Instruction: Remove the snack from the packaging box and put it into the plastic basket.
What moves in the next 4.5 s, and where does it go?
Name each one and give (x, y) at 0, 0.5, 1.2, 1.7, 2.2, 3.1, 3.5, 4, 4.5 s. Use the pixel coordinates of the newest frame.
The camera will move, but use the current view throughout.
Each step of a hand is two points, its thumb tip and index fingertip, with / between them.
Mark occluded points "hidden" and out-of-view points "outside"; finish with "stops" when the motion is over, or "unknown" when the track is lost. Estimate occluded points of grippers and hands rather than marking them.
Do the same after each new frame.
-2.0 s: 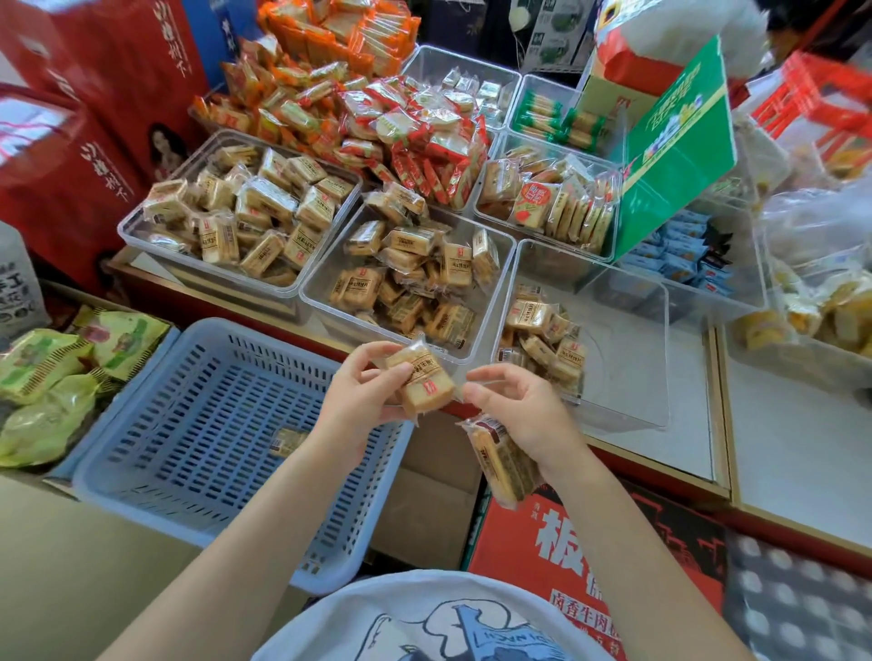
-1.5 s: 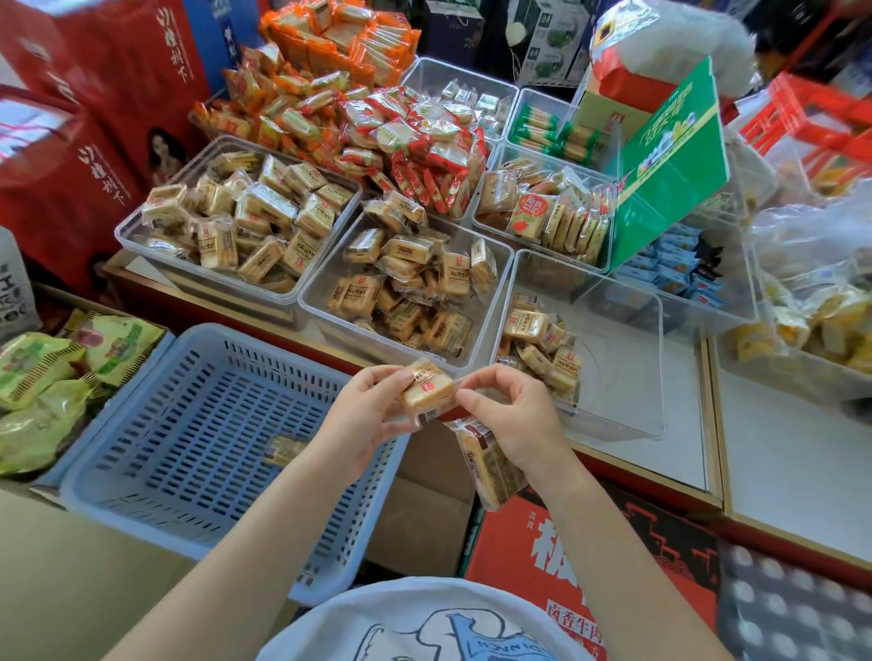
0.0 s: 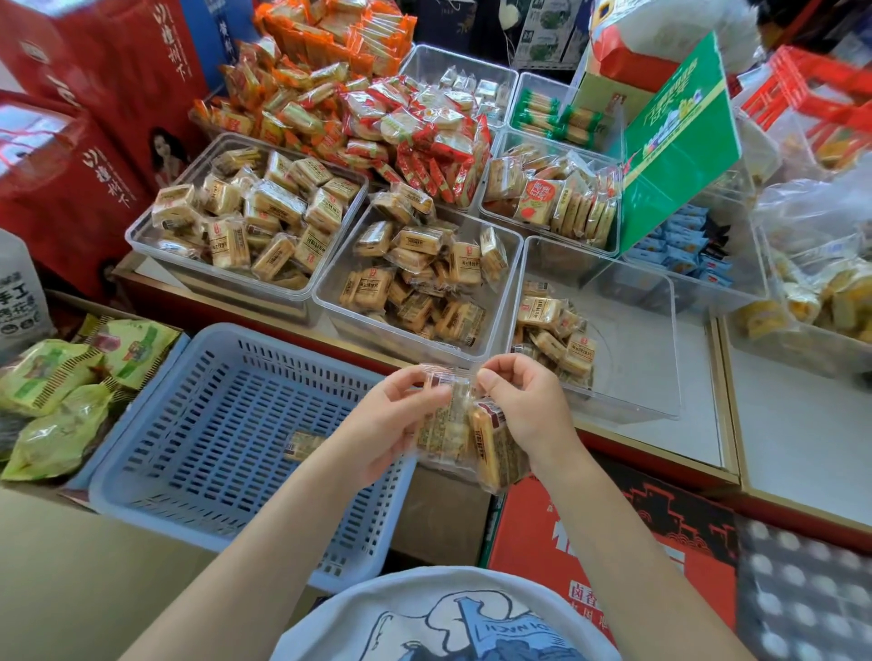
wrapped golden cracker packet: (444, 425) (447, 397) (428, 372) (470, 374) (547, 336) (540, 320) (540, 320) hidden hidden
wrapped golden cracker packet: (496, 444) (479, 418) (469, 375) (544, 374) (564, 344) (549, 326) (548, 321) hidden hidden
left hand: (451, 386)/(456, 381) (478, 405)/(452, 369) (434, 354)/(425, 338) (473, 326)/(492, 363) (537, 313)/(554, 333) (531, 327)/(518, 304) (537, 323)/(521, 301) (412, 297)/(375, 268) (385, 304)/(330, 263)
right hand: (482, 371)/(477, 373) (484, 327)/(476, 355) (449, 359)/(454, 361) (561, 345)/(520, 355) (586, 318)/(558, 325) (544, 321)/(558, 328) (532, 322)/(541, 307) (474, 270)/(476, 273) (365, 287)/(377, 300)

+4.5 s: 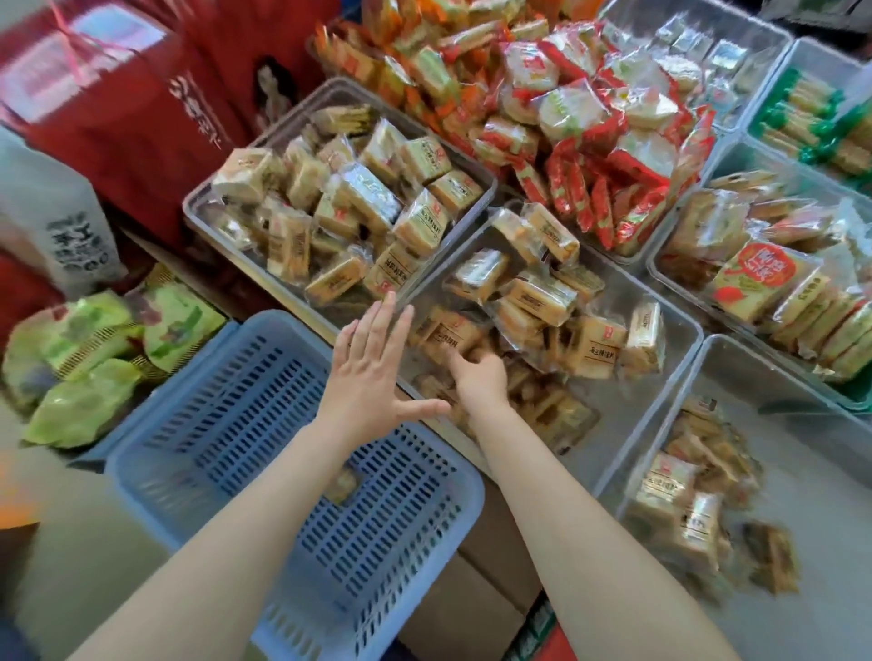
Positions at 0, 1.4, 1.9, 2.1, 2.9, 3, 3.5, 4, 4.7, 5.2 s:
wrapped golden cracker packet: hidden (519, 296) (537, 405) (547, 483) outside outside outside outside outside outside
wrapped golden cracker packet: hidden hidden (517, 379) (511, 439) outside outside outside outside outside outside
left hand: (452, 400)/(403, 302) (479, 352)/(426, 282) (482, 375)/(455, 344) (489, 444)/(493, 440) outside outside outside outside (483, 658)/(482, 630) outside
right hand: (441, 340)/(455, 351) (502, 290)/(548, 291) (523, 399)/(550, 381) (538, 483)/(546, 445) outside outside outside outside outside outside

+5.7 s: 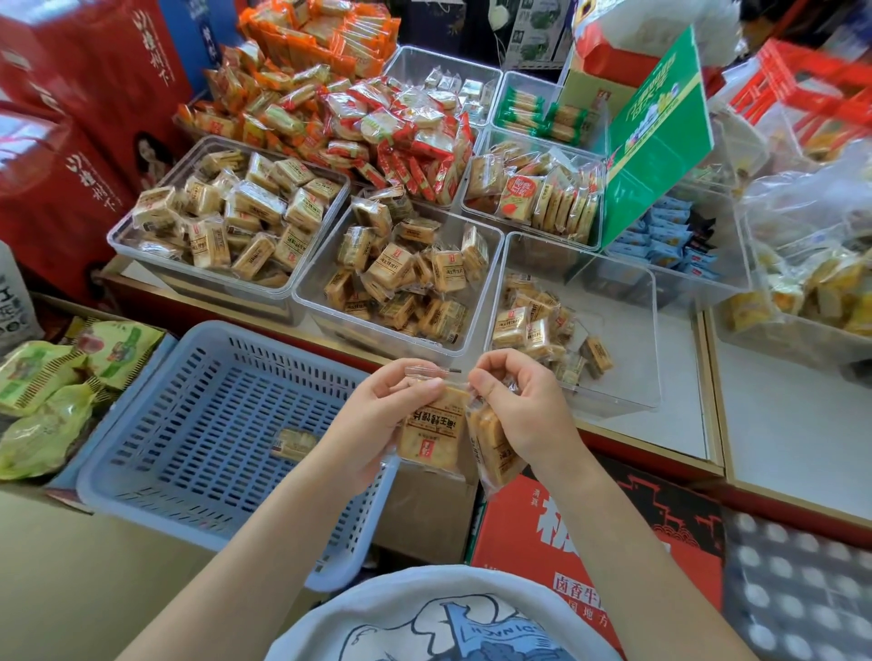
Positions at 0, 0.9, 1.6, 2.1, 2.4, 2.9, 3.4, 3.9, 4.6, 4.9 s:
wrapped golden cracker packet: (495, 444) (470, 411) (454, 426) (478, 422) (455, 382) (458, 352) (492, 367) (527, 354) (554, 328) hidden
wrapped golden cracker packet: (433, 429) (432, 376) (426, 370) (434, 396) (439, 415) (444, 395) (429, 376) (491, 351) (524, 309) (524, 309)
left hand: (441, 384)/(447, 377) (464, 395)/(437, 349) (444, 372)/(435, 353) (459, 378)/(447, 363) (459, 382)/(442, 364) (461, 366)/(457, 365) (453, 379)/(426, 349) (521, 348)/(491, 328) (512, 317)/(493, 290) (515, 310)/(497, 291)
right hand: (471, 371)/(470, 376) (485, 337)/(476, 360) (468, 365)/(466, 376) (478, 361)/(480, 369) (467, 366)/(483, 347) (481, 366)/(493, 373) (507, 351)/(509, 366) (542, 317)/(533, 329) (577, 295)/(592, 294) (501, 318)/(506, 303)

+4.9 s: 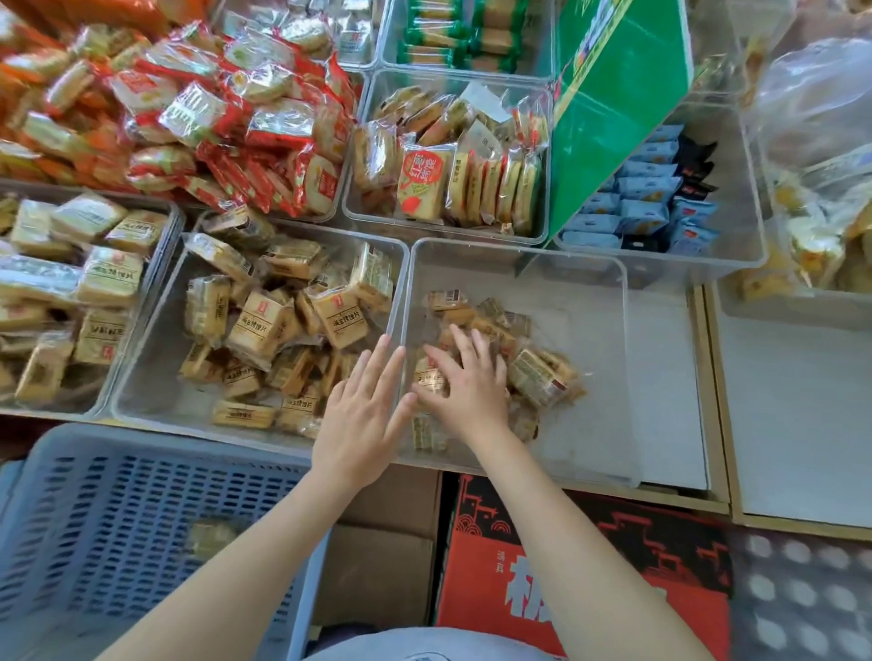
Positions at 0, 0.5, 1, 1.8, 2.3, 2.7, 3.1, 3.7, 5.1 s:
wrapped golden cracker packet: (259, 324) (259, 324) (264, 319) (279, 385) (255, 546) outside outside outside outside
wrapped golden cracker packet: (339, 315) (339, 315) (338, 311) (330, 374) (334, 556) outside outside outside outside
left hand: (414, 391)/(400, 345) (392, 386)/(383, 343) (253, 333)/(227, 309) (243, 384)/(263, 365) (236, 527)/(247, 514) (195, 637)/outside outside (147, 657)/(197, 628) outside/(123, 650)
right hand: (413, 378)/(425, 343) (439, 337)/(453, 319) (328, 312)/(345, 306) (309, 356)/(313, 344) (299, 508)/(293, 514) outside outside (218, 643)/outside outside

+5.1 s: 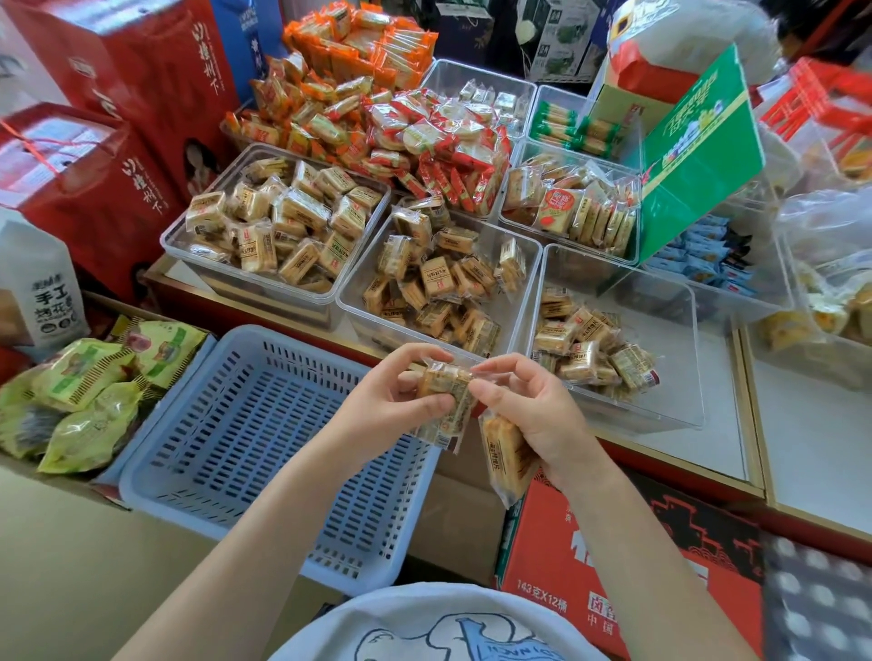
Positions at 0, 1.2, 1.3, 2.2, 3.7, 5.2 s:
wrapped golden cracker packet: (444, 403) (451, 396) (446, 400) (440, 406) (471, 413) hidden
wrapped golden cracker packet: (507, 457) (487, 431) (473, 421) (462, 442) (514, 392) hidden
left hand: (458, 404)/(450, 364) (480, 417)/(458, 376) (488, 429)/(457, 376) (450, 371)/(462, 374) (473, 401)/(465, 380) (563, 337)/(531, 309)
right hand: (471, 383)/(472, 378) (496, 350)/(484, 380) (485, 351)/(472, 378) (488, 389)/(489, 390) (541, 394)/(540, 398) (589, 318)/(594, 305)

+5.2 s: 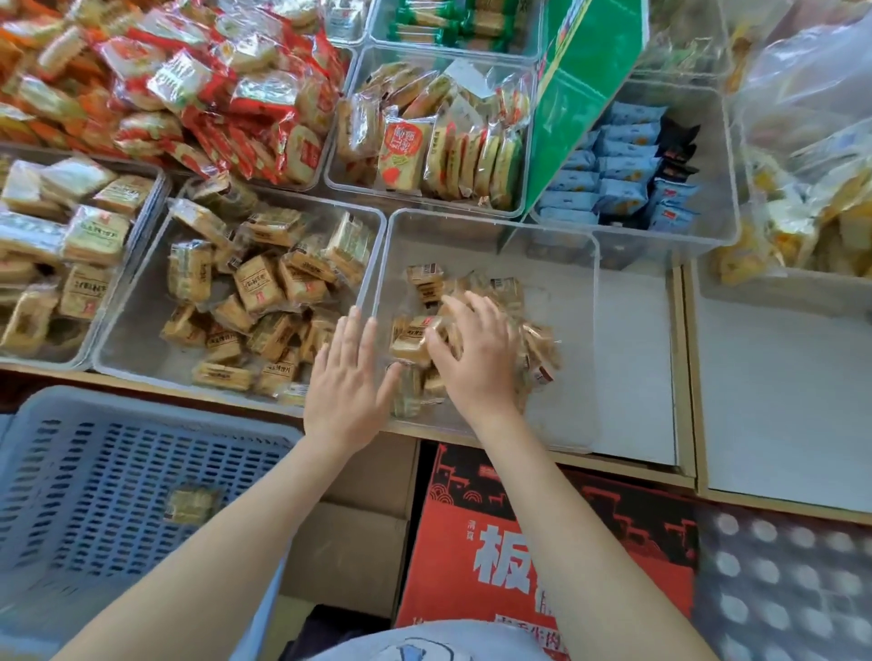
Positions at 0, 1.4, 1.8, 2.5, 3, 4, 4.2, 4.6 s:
wrapped golden cracker packet: (258, 284) (257, 285) (235, 292) (180, 272) (203, 356) (112, 624) (124, 626) (149, 616)
wrapped golden cracker packet: (191, 270) (191, 270) (191, 270) (206, 325) (219, 374) (113, 598) (125, 594) (140, 587)
left hand: (398, 361)/(367, 318) (171, 324)/(118, 283) (152, 317)/(111, 285) (153, 315)/(120, 287) (168, 365)/(185, 344) (71, 582)/(117, 553) (96, 562)/(121, 564) (91, 552)/(131, 558)
right hand: (432, 327)/(447, 299) (246, 294)/(275, 284) (228, 292)/(254, 270) (166, 278)/(216, 274) (200, 368)/(241, 355) (148, 538)/(144, 546) (147, 547)/(131, 562) (151, 540)/(161, 541)

